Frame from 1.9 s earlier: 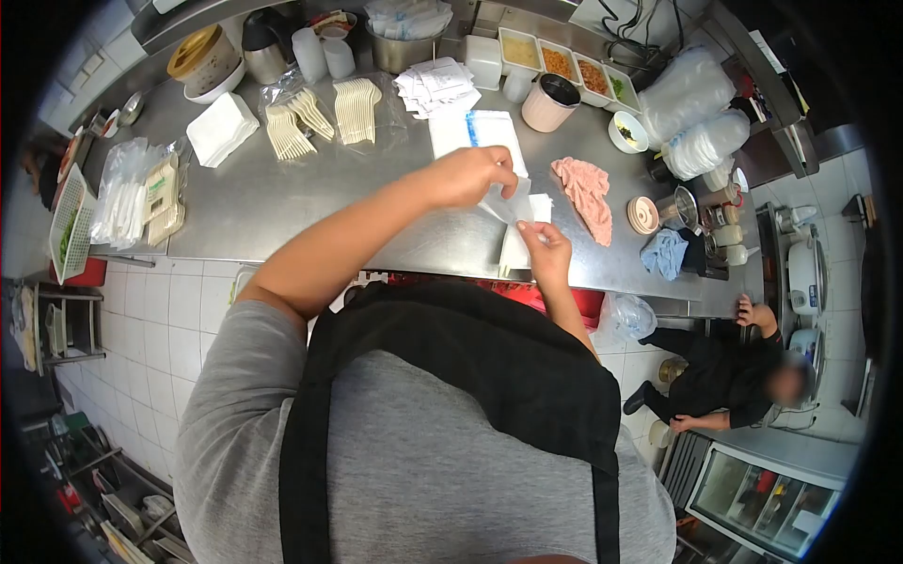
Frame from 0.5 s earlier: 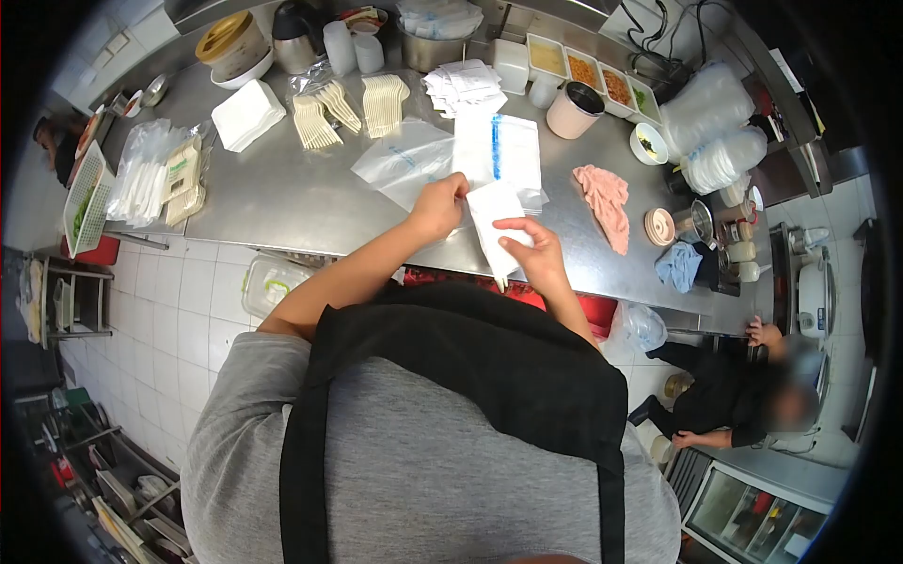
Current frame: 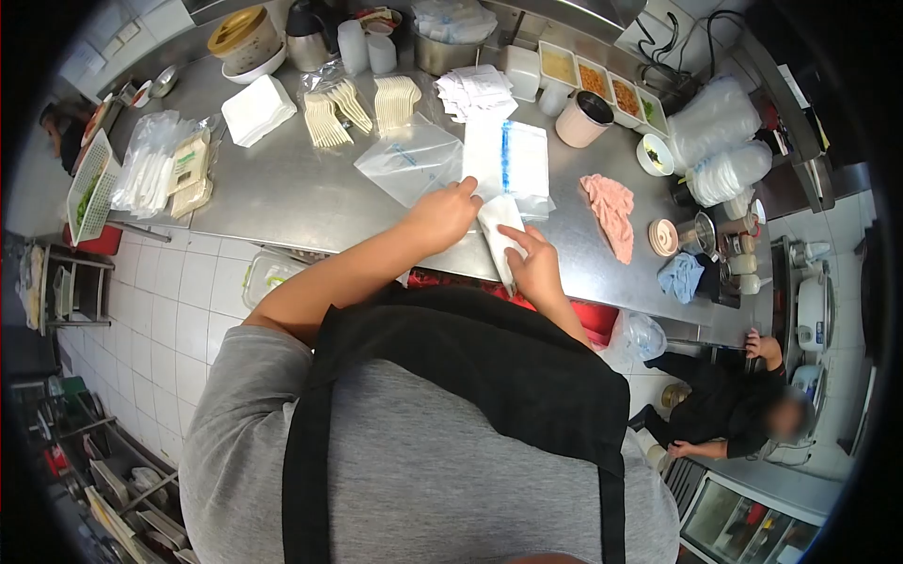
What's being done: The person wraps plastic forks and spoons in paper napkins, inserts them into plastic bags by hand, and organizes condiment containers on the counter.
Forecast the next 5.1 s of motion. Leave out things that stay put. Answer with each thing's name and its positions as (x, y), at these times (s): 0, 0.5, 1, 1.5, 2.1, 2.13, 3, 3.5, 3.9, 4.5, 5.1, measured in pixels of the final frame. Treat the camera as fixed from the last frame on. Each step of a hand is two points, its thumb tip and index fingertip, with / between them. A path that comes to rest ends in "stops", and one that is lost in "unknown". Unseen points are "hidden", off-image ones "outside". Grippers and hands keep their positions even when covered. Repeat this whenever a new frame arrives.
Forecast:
white napkin-wrapped cutlery bundle: (502, 233) (483, 188) (485, 173) (487, 198) (487, 211) (481, 213) (454, 225) (384, 167) (240, 168) (126, 173) (120, 170)
clear plastic bag: (412, 164) (457, 163) (470, 162) (491, 192) (514, 217) (511, 221) (486, 226) (421, 157) (263, 149) (131, 151) (125, 153)
left hand: (463, 215)/(469, 205) (496, 235)/(533, 217) (496, 220)/(537, 205) (508, 249)/(550, 248) (493, 159)/(490, 146) (487, 167)/(486, 158) (451, 178)/(451, 177) (353, 145)/(350, 140) (215, 164)/(210, 161) (116, 185)/(103, 198) (188, 125)/(180, 116)
right hand: (512, 252)/(503, 229) (490, 221)/(484, 205) (499, 221)/(492, 208) (500, 228)/(503, 202) (495, 233)/(490, 209) (492, 236)/(486, 214) (473, 248)/(458, 235) (547, 198)/(570, 164) (365, 155)/(388, 120) (317, 184)/(320, 157) (321, 182)/(325, 158)

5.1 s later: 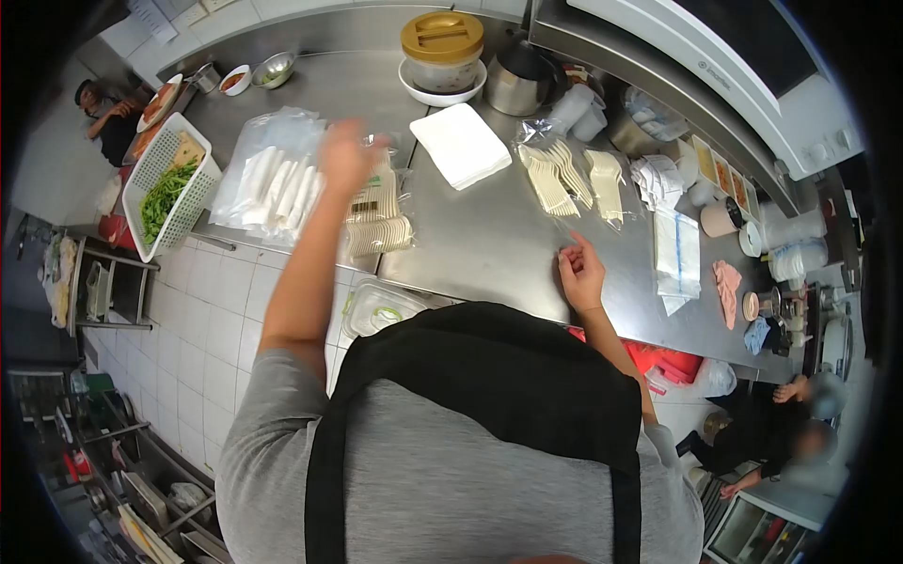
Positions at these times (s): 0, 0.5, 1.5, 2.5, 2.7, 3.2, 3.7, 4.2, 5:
white paper napkin: hidden (463, 140) (577, 276) (582, 270) (582, 270) (581, 279) (579, 280) (576, 285) (575, 287)
cream plastic fork: hidden hidden hidden (646, 266) (648, 288) (664, 284) (637, 266) (636, 266) (630, 262)
left hand: (382, 141)/(364, 125) (476, 173)/(469, 165) (565, 315)/(573, 310) (638, 307)/(640, 307) (629, 298)/(636, 297) (556, 327)/(572, 304) (545, 327)/(565, 309) (535, 326)/(549, 317) (533, 323)/(545, 315)
right hand: (563, 256)/(571, 234) (565, 256)/(569, 241) (619, 221)/(624, 220) (645, 285)/(652, 284) (650, 286)/(656, 287) (667, 300)/(671, 300) (634, 281)/(643, 280) (628, 281)/(637, 284) (629, 278)/(638, 274)

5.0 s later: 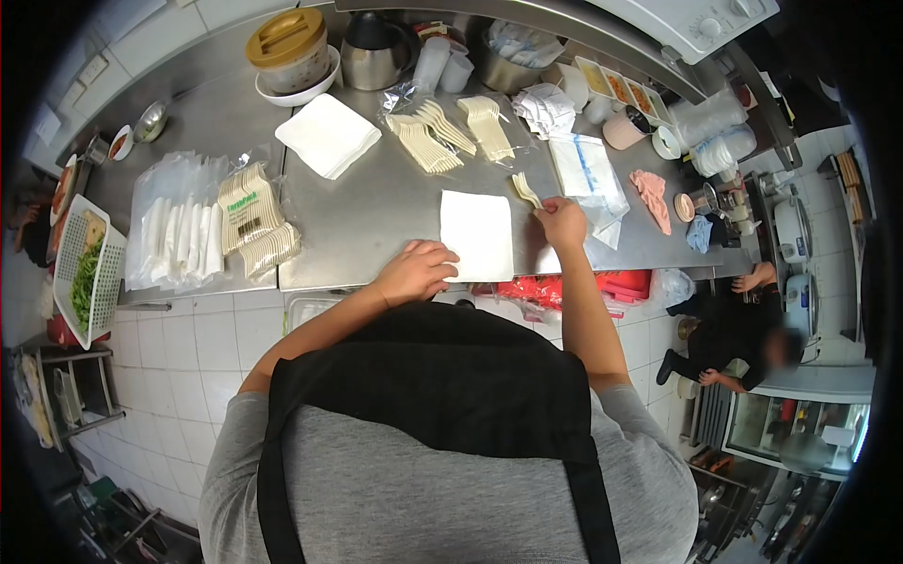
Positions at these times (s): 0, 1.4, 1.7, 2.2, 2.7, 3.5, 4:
white paper napkin: (477, 237) (477, 212) (484, 219) (646, 231) (680, 290) (658, 228) (661, 215)
clear plastic bag: (605, 217) (605, 217) (605, 217) (605, 217) (605, 217) (599, 208) (643, 118)
left hand: (443, 287)/(452, 274) (460, 203)/(457, 191) (468, 215)/(470, 202) (595, 187)/(591, 183) (643, 188)/(644, 183) (600, 180)/(594, 179) (657, 167)/(646, 158)
right hand: (536, 212)/(545, 205) (494, 211)/(495, 204) (492, 215)/(491, 191) (652, 242)/(662, 220) (682, 302)/(687, 287) (661, 246)/(654, 235) (657, 233)/(657, 224)

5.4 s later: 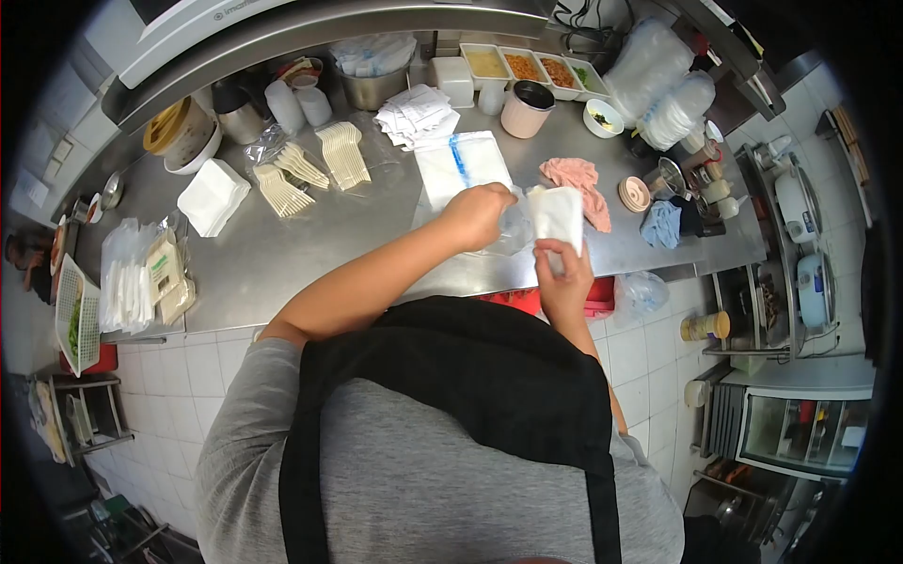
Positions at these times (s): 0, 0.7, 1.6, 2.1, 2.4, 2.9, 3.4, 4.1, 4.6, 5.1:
white paper napkin: (557, 223) (513, 192) (442, 252) (416, 261) (378, 258) (310, 269) (260, 270) (109, 281) (105, 300) (105, 300)
clear plastic bag: (497, 230) (506, 171) (474, 243) (439, 245) (387, 247) (311, 250) (259, 253) (104, 263) (103, 275) (103, 275)
left hand: (489, 222)/(512, 202) (519, 265)/(557, 247) (428, 215)/(427, 207) (400, 211)/(400, 211) (353, 210)/(360, 209) (274, 225)/(278, 231) (237, 255)/(246, 248) (101, 296)/(96, 302) (124, 268)/(117, 260) (213, 223)/(204, 210)
right hand: (541, 253)/(542, 245) (509, 228)/(509, 200) (458, 274)/(436, 259) (430, 279)/(415, 272) (388, 279)/(375, 272) (312, 290)/(291, 270) (254, 294)/(237, 269) (257, 271)/(264, 206) (278, 270)/(277, 232) (277, 267)/(278, 238)

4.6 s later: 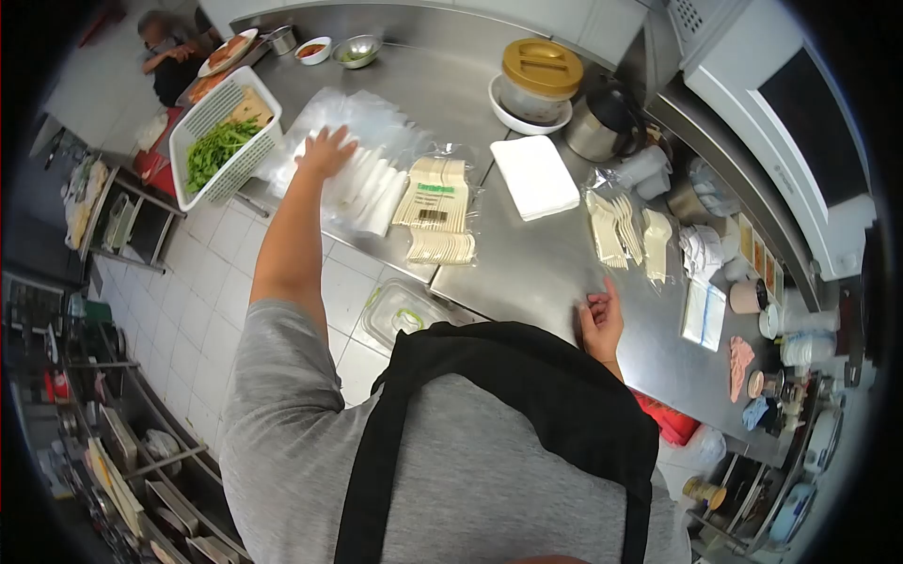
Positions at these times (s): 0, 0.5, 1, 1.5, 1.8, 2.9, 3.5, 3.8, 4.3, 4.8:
white paper napkin: hidden (539, 171) (540, 177) (615, 258) (617, 313) (664, 350) (664, 350) (662, 349) (639, 357) (644, 354)
cream plastic fork: hidden hidden hidden hidden hidden (677, 337) (680, 337) (663, 330) (646, 328) (593, 321)
cream plastic spoon: hidden hidden hidden hidden hidden hidden (669, 336) (669, 336) (649, 331) (599, 325)
left hand: (356, 146)/(343, 128) (550, 216)/(548, 196) (541, 200)/(534, 196) (582, 271)/(593, 263) (580, 349)/(594, 334) (631, 276)/(634, 275) (650, 355)/(663, 353) (593, 367)/(614, 349) (562, 364)/(583, 352) (582, 356)/(592, 346)
right hand: (582, 308)/(604, 278) (586, 306)/(604, 285) (587, 307)/(600, 288) (654, 310)/(654, 304) (665, 284)/(668, 283) (671, 352)/(678, 348) (676, 356)/(680, 356) (663, 348)/(668, 346) (648, 346)/(652, 341) (605, 335)/(609, 325)

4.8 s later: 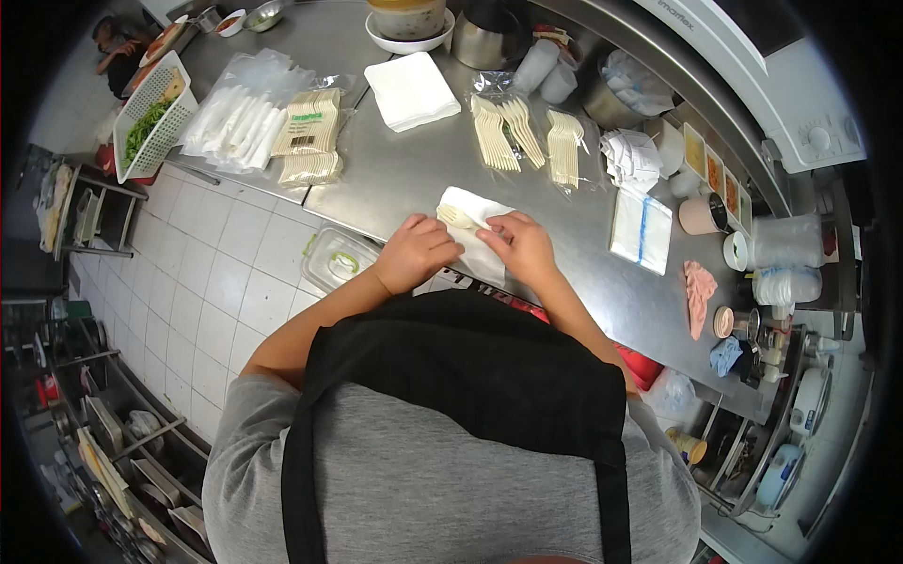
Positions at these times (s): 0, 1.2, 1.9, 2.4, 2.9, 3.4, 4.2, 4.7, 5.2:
white paper napkin: (474, 233) (679, 327) (706, 345) (705, 338) (691, 346) (682, 319) (679, 314) (686, 320) (685, 324)
clear plastic bag: hidden hidden hidden (655, 237) (637, 271) (639, 266) (639, 273) (640, 278) (652, 275)
left hand: (449, 260)/(458, 248) (655, 260)/(658, 256) (703, 273)/(707, 269) (646, 236)/(646, 234) (651, 272)/(647, 260) (658, 269)/(655, 256) (653, 277)/(655, 269) (648, 279)/(652, 269) (658, 260)/(658, 256)
right hand: (484, 238)/(489, 227) (647, 330)/(668, 308) (661, 361)/(668, 341) (666, 347)/(669, 329) (656, 344)/(656, 329) (652, 295)/(651, 298) (652, 285)/(650, 290) (655, 295)/(652, 298) (663, 299)/(657, 303)

